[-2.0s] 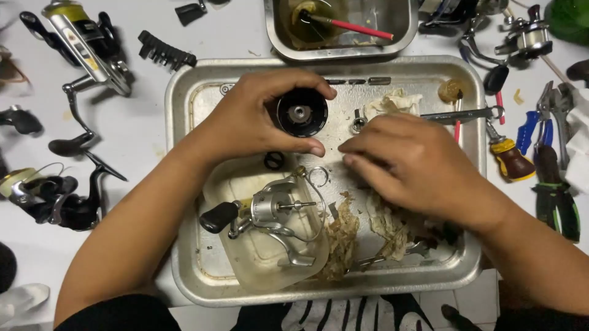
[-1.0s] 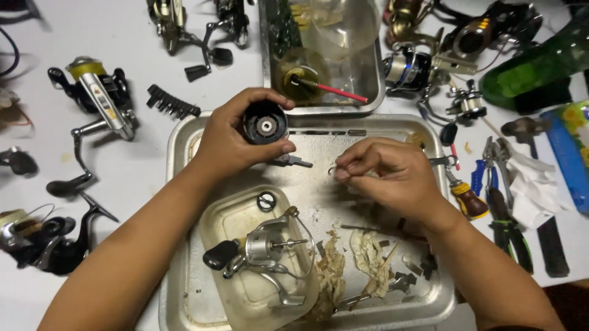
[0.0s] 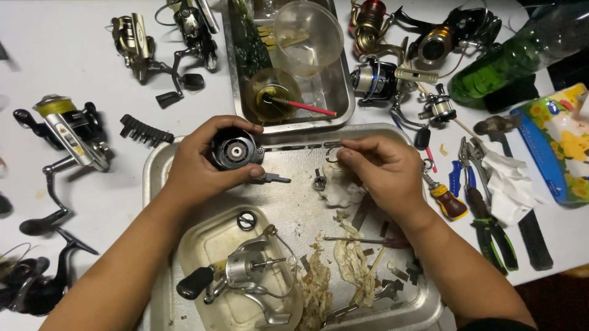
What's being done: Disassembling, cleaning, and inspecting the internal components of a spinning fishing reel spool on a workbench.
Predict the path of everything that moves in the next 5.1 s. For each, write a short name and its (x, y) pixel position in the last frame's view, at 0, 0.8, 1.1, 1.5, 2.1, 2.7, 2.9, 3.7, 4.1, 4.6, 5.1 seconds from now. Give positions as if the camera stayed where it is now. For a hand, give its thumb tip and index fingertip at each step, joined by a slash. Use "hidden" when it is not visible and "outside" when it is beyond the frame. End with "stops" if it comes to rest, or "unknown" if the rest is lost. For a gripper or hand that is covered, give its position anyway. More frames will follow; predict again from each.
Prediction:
black reel spool: (235, 150) (203, 224) (177, 233) (205, 231) (213, 244) (221, 242) (218, 244) (221, 239) stops
thin metal ring: (337, 155) (324, 161) (326, 161) (324, 168) (322, 170) (324, 158) (327, 153) (327, 164) (323, 163) (317, 163) (313, 159)
left hand: (265, 174)/(251, 130) (230, 265)/(221, 201) (211, 276)/(191, 203) (209, 265)/(223, 202) (211, 275)/(237, 218) (226, 267)/(245, 217) (226, 267)/(244, 222) (312, 173)/(325, 149) (314, 174)/(309, 173) (306, 168)/(305, 167) (300, 164)/(312, 146)
right hand: (343, 153)/(345, 142) (331, 161)/(335, 158) (333, 159)/(340, 158) (330, 167)/(334, 163) (323, 170)/(326, 165) (330, 163)/(335, 158) (333, 156)/(339, 157) (337, 169)/(338, 165) (332, 169)/(334, 165) (326, 172)/(324, 168) (329, 160)/(324, 166)

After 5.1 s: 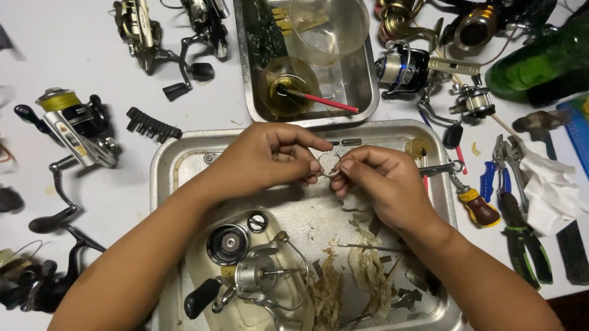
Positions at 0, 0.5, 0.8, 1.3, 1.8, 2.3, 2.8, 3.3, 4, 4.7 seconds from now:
thin metal ring: (329, 164) (328, 165) (325, 165) (321, 158) (320, 160) (307, 143) (305, 144) (296, 136) (300, 139) (312, 155)
small sandpaper strip: hidden hidden hidden hidden hidden (367, 172) (367, 172) (376, 178) (359, 163) (339, 145)
left hand: (314, 171)/(328, 150) (315, 168)/(326, 150) (313, 167)/(338, 152) (312, 166)/(337, 142) (309, 168)/(336, 142) (311, 151)/(320, 135) (311, 149)/(312, 144) (306, 140)/(319, 136) (300, 140)/(318, 122) (311, 155)/(316, 146)
right hand: (346, 165)/(340, 171) (342, 172)/(336, 170) (328, 173)/(328, 158) (334, 167)/(338, 143) (333, 166)/(330, 147) (365, 200)/(363, 176) (388, 196)/(386, 186) (402, 199)/(383, 190) (344, 173)/(338, 179) (347, 150)/(341, 131)

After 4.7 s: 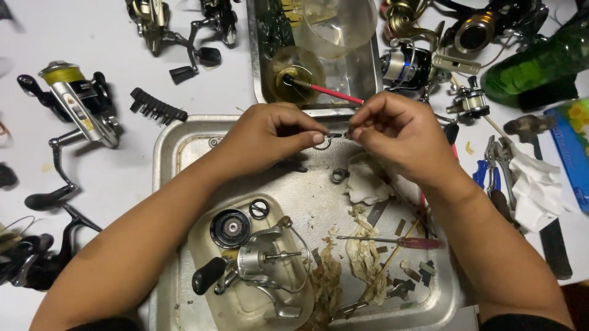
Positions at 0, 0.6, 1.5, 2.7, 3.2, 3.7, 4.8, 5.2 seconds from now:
small sandpaper strip: (350, 131) (332, 117) (327, 129) (321, 132) (320, 132) (330, 126) (322, 132) (323, 135)
left hand: (321, 141)/(325, 133) (315, 135)/(321, 122) (321, 146)/(327, 129) (318, 141)/(323, 133) (318, 142)/(323, 136) (309, 137)/(316, 130) (318, 139)/(324, 134) (318, 139)/(324, 135)
right hand: (354, 138)/(350, 120) (352, 120)/(334, 114) (329, 136)/(328, 135) (327, 135)/(325, 134) (323, 138)/(322, 136) (336, 130)/(336, 123) (324, 137)/(325, 132) (323, 144)/(326, 133)

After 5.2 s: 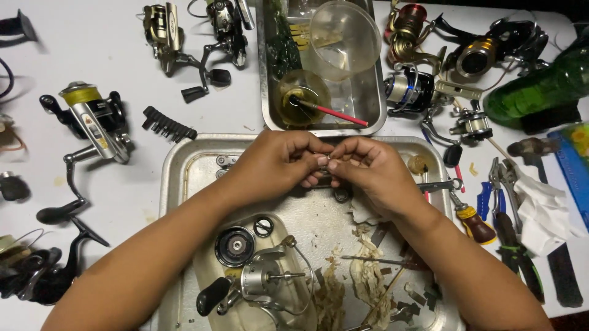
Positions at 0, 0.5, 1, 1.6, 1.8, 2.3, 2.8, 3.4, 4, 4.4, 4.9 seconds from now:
thin metal ring: (325, 165) (314, 145) (325, 169) (325, 162) (325, 160) (330, 153) (343, 131) (340, 131) (337, 138) (331, 143) (329, 152)
small sandpaper strip: (329, 157) (332, 129) (327, 137) (321, 148) (319, 152) (307, 137) (318, 131) (312, 150) (323, 158) (331, 130) (328, 144)
left hand: (323, 161)/(329, 157) (306, 136)/(323, 125) (327, 170)/(329, 167) (332, 168)/(332, 167) (325, 160)/(323, 158) (300, 132)/(313, 138) (309, 129)/(312, 119) (317, 142)/(318, 105) (325, 158)/(326, 113) (320, 152)/(326, 131) (318, 152)/(325, 143)
right hand: (328, 165)/(331, 154) (335, 158)/(336, 147) (343, 157)/(345, 139) (336, 166)/(343, 143) (351, 147)/(350, 123) (338, 153)/(338, 147) (352, 134)/(355, 131) (347, 136)/(345, 124) (343, 144)/(350, 147) (335, 152)/(341, 139) (330, 160)/(335, 150)

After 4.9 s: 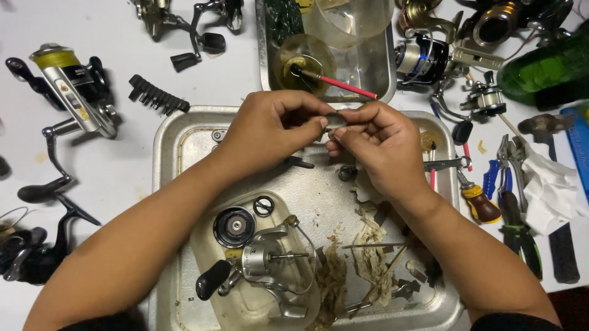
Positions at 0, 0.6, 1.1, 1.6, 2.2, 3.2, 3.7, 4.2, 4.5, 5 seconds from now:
thin metal ring: (335, 124) (334, 129) (337, 125) (344, 119) (347, 112) (336, 124) (334, 126) (331, 130) (335, 123) (343, 115)
right hand: (337, 134)/(342, 122) (339, 134)/(342, 127) (343, 128)/(342, 118) (349, 121)/(349, 110) (354, 111)/(356, 110) (345, 124)/(346, 122) (343, 124)/(342, 121) (340, 128)/(341, 125) (344, 123)/(343, 120) (351, 114)/(354, 114)

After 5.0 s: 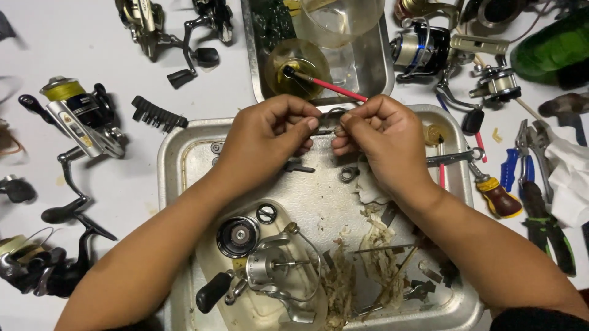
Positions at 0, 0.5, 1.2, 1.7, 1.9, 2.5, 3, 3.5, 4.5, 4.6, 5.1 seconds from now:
thin metal ring: (337, 119) (327, 125) (324, 136) (323, 136) (325, 135) (320, 125) (327, 129) (324, 138) stops
small sandpaper strip: (323, 120) (323, 117) (322, 128) (320, 128) (322, 127) (315, 113) (328, 120) (325, 126) stops
left hand: (312, 125)/(317, 114) (312, 123)/(317, 113) (309, 127)/(322, 123) (309, 125)/(318, 128) (313, 129)/(322, 126) (308, 119)/(317, 108) (314, 123)/(321, 114) (313, 122)/(317, 122) (317, 136)/(325, 131) (315, 133)/(322, 133) (317, 128)/(324, 131)
right hand: (344, 117)/(348, 116) (333, 128)/(336, 123) (328, 137)/(329, 127) (328, 138)/(326, 128) (330, 135)/(327, 123) (326, 139)/(327, 117) (336, 134)/(333, 115) (329, 140)/(328, 125) (336, 136)/(334, 126) (331, 144)/(331, 132) (333, 138)/(333, 128)

